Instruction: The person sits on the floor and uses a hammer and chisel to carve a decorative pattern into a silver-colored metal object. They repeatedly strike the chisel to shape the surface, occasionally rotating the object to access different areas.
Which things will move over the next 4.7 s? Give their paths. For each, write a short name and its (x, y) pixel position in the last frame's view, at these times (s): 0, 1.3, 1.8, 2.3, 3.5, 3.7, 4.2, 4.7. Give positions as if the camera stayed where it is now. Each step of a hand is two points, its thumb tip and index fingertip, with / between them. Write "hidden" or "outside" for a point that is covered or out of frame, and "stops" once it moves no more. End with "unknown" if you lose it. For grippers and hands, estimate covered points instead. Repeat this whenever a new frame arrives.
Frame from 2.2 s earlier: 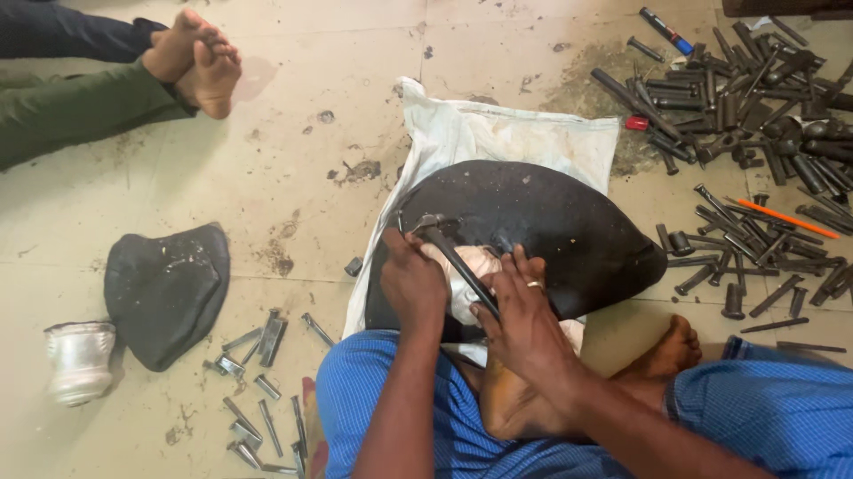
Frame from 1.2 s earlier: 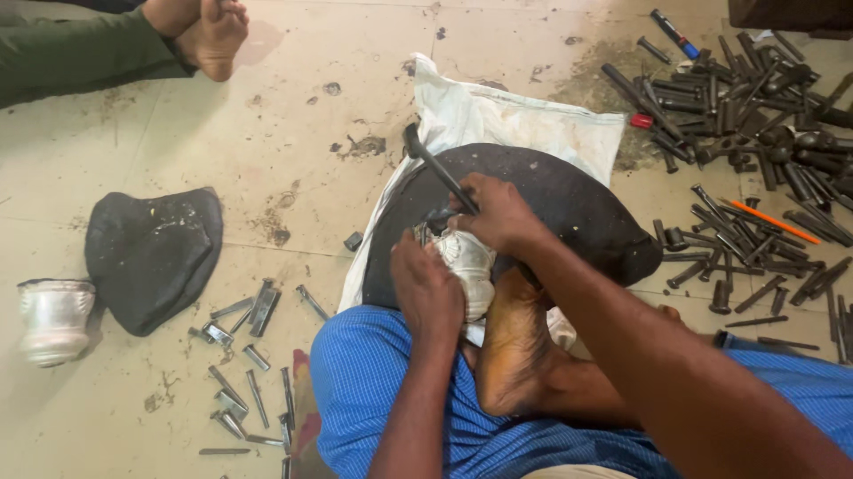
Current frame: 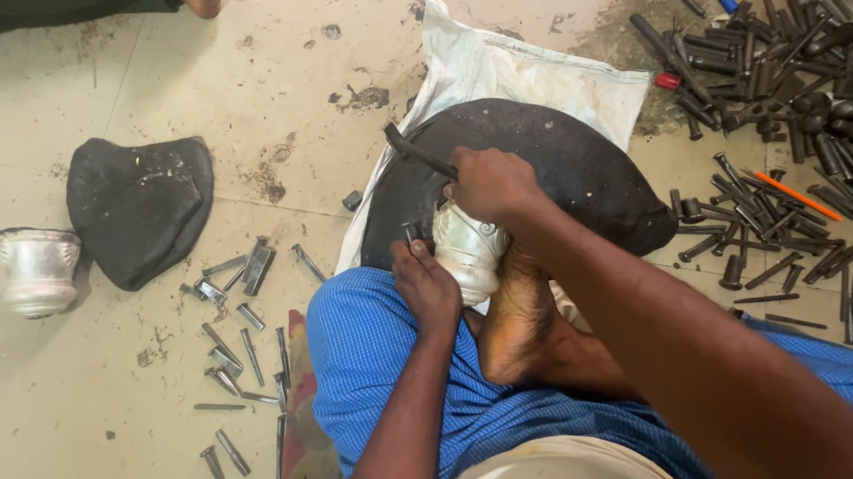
dark-handled hammer: (440, 166) (639, 279) (671, 298) (671, 280) (634, 193) (645, 195) (611, 214) (624, 198)
embossed silver vessel: (469, 250) (452, 245) stops
slim round-headed steel chisel: (409, 234) (414, 231) (423, 234) (421, 209) (478, 200) (484, 202) stops
left hand: (416, 241)/(418, 249) (433, 231)/(427, 225) (440, 228)/(439, 227) (435, 209)/(437, 204) (477, 221)/(481, 197) (481, 223)/(483, 197) (484, 217)/(479, 194) (484, 214)/(480, 197)
right hand: (438, 189)/(456, 166) (645, 319)/(640, 281) (680, 340)/(675, 309) (697, 338)/(694, 288) (724, 293)/(700, 216) (717, 296)/(697, 212) (687, 304)/(653, 229) (697, 292)/(661, 226)

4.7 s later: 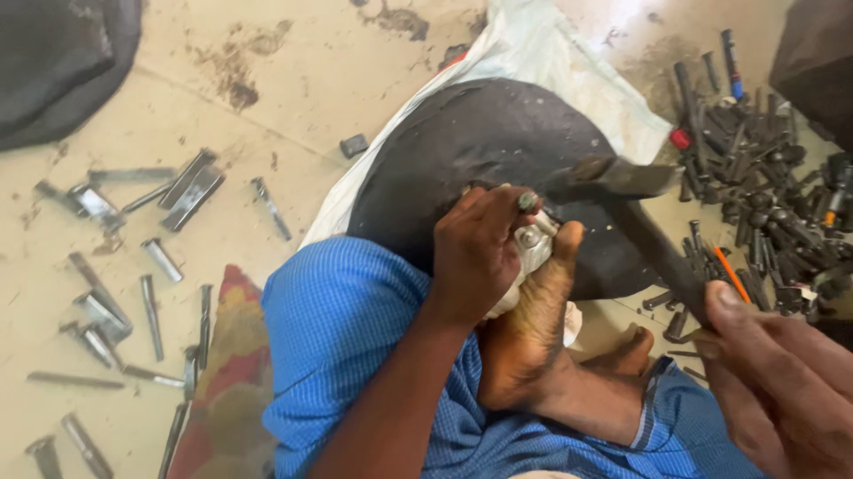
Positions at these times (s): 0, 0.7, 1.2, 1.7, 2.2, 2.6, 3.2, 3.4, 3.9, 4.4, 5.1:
dark-handled hammer: (657, 249) (657, 242) (660, 233) (652, 230) (635, 224) (669, 203) (711, 288) (711, 303) (701, 278) (691, 289) (662, 269)
slim round-headed steel chisel: (528, 205) (529, 202) (529, 198) (526, 195) (524, 195) (500, 184) (526, 171) (513, 180) (552, 212) stops
left hand: (514, 218)/(527, 200) (517, 216)/(528, 196) (517, 216)/(531, 196) (513, 221)/(531, 198) (513, 221)/(530, 198) (502, 198)/(510, 185) (522, 185)/(531, 170) (516, 184)/(524, 182) (529, 219)/(550, 200) stops
right hand: (693, 357)/(697, 291) (692, 344)/(697, 282) (696, 340)/(696, 271) (699, 335)/(699, 269) (697, 334)/(689, 271) (721, 329)/(728, 273) (731, 374)/(750, 327) (724, 386)/(744, 342) (716, 368)/(749, 311) (691, 395)/(717, 322) (683, 373)/(694, 311)

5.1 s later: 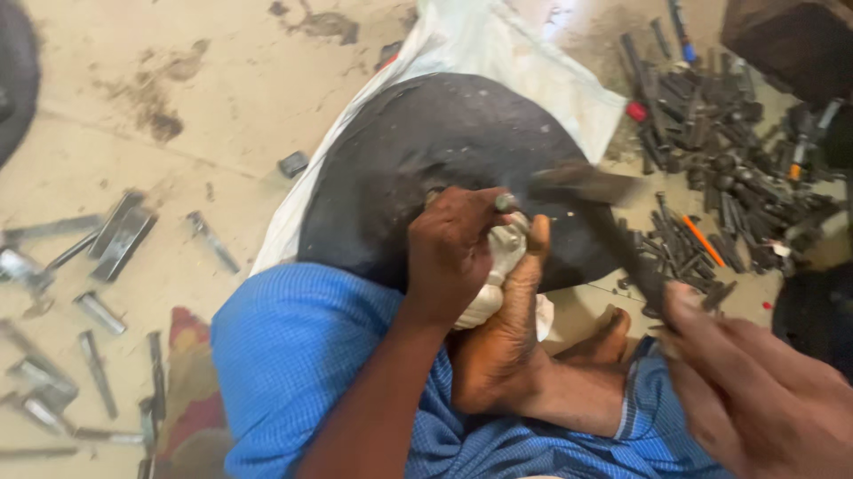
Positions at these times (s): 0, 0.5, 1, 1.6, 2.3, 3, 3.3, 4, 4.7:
dark-handled hammer: (626, 253) (623, 257) (633, 254) (588, 246) (600, 242) (756, 207) (748, 176) (690, 195) (594, 217)
slim round-headed steel chisel: (508, 206) (508, 205) (507, 204) (503, 202) (499, 200) (449, 180) (470, 182) (501, 189) (494, 187)
left hand: (487, 219)/(504, 193) (487, 220)/(504, 193) (484, 223)/(505, 191) (484, 223)/(505, 190) (484, 223)/(503, 187) (457, 195)/(467, 179) (472, 195)/(481, 179) (487, 208)/(502, 181) (484, 207)/(500, 180)
right hand: (659, 356)/(661, 293) (660, 346)/(657, 302) (659, 356)/(658, 294) (666, 348)/(664, 288) (661, 350)/(656, 286) (721, 307)/(749, 271) (765, 284)/(806, 214) (712, 316)/(718, 247) (666, 322)/(666, 261)

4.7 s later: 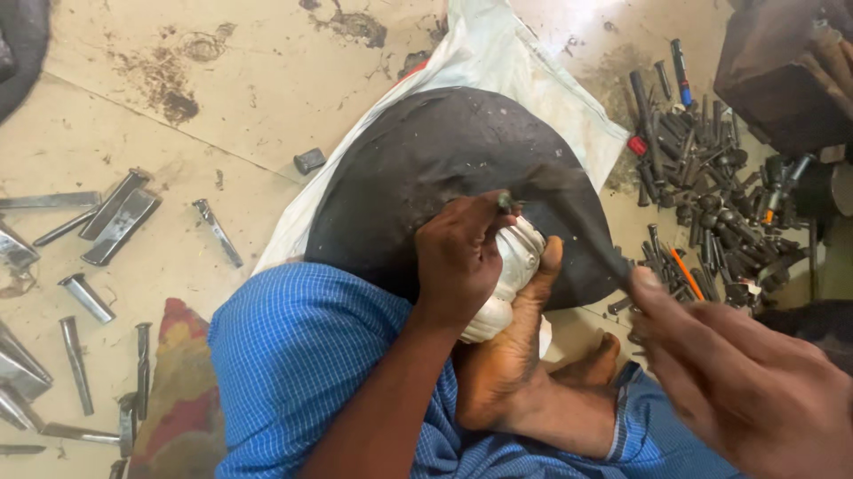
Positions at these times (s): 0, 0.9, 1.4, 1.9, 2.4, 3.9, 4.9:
dark-handled hammer: (600, 242) (624, 241) (626, 235) (620, 233) (602, 233) (556, 375) (556, 375)
embossed silver vessel: (505, 277) (505, 277) (505, 277) (505, 277) (505, 277) (400, 228) (416, 217)
slim round-headed steel chisel: (507, 204) (506, 198) (506, 194) (506, 193) (507, 194) hidden (384, 160)
left hand: (493, 222)/(515, 198) (491, 217)/(511, 191) (489, 218)/(507, 191) (491, 215)/(508, 189) (488, 217)/(508, 192) (347, 235)/(346, 223) (393, 169)/(381, 173)
right hand: (663, 350)/(670, 291) (664, 351)/(663, 285) (658, 340)/(647, 289) (652, 348)/(648, 297) (629, 334)/(616, 268) (504, 408)/(483, 366) (448, 242)/(468, 211)

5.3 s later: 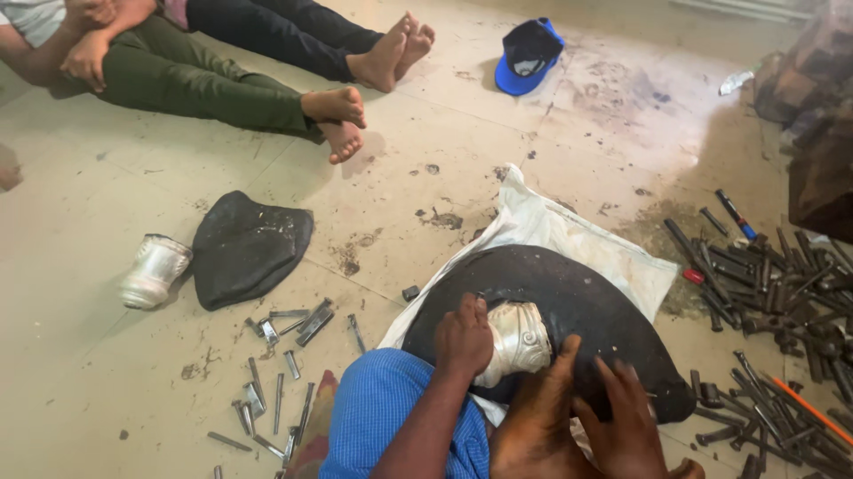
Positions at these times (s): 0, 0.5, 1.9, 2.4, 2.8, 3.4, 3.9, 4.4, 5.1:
dark-handled hammer: (630, 459) (635, 429) (631, 470) hidden hidden hidden (672, 432) (673, 364) (582, 290)
slim round-headed steel chisel: (476, 295) (463, 308) (469, 329) (470, 323) (471, 317) (257, 366) (280, 381) (305, 396) (305, 396)
short flat steel chisel: (292, 365) (292, 365) (292, 365) (292, 365) (292, 365) (299, 362) (342, 326) (523, 291) (521, 293)
left hand: (482, 299)/(477, 302) (470, 309)/(468, 313) (474, 335)/(482, 332) (484, 334)/(490, 331) (484, 316)/(481, 317) (298, 354)/(283, 356) (359, 328)/(353, 305) (530, 301)/(528, 288) (529, 304)/(528, 288)
right hand: (574, 406)/(592, 365) (611, 454)/(643, 424) (626, 454)/(635, 434) (537, 428)/(540, 405) (514, 406)/(517, 381) (550, 407)/(555, 380) outside/(680, 453) (711, 442)/(711, 403) (644, 343)/(630, 305)

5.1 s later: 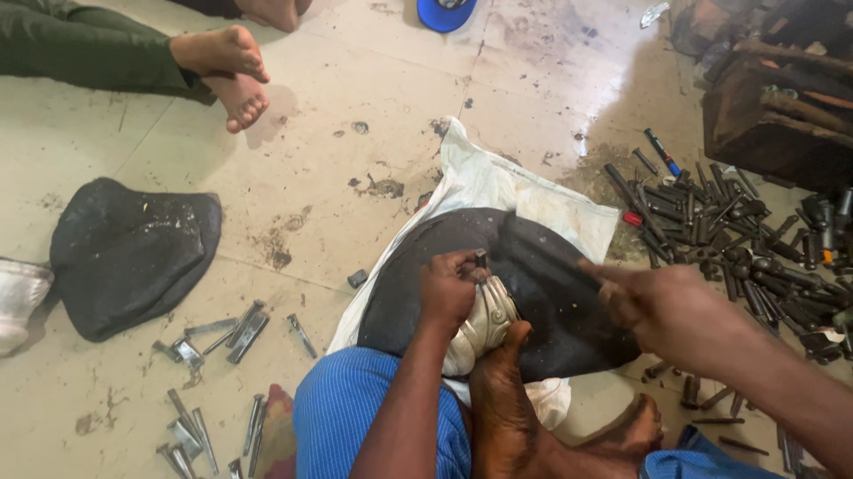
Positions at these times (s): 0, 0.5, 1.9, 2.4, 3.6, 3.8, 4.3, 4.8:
dark-handled hammer: (553, 259) (621, 146) (556, 277) (565, 286) (548, 324) (612, 319) (579, 330) (567, 327)
short flat steel chisel: (480, 262) (481, 262) (479, 271) (478, 274) (484, 288) (487, 291) (491, 297) (492, 300)
left hand: (484, 269)/(481, 251) (483, 272)/(485, 259) (475, 281)/(484, 266) (473, 284)/(481, 271) (469, 292)/(478, 279) (477, 294)/(485, 281) (473, 296)/(485, 287) (479, 298)/(488, 291)
right hand: (607, 299)/(588, 260) (627, 247)/(620, 209) (613, 350)/(603, 301) (613, 359)/(598, 328) (619, 419)/(607, 350) (633, 410)/(630, 372) (619, 410)/(617, 364) (605, 410)/(605, 365)

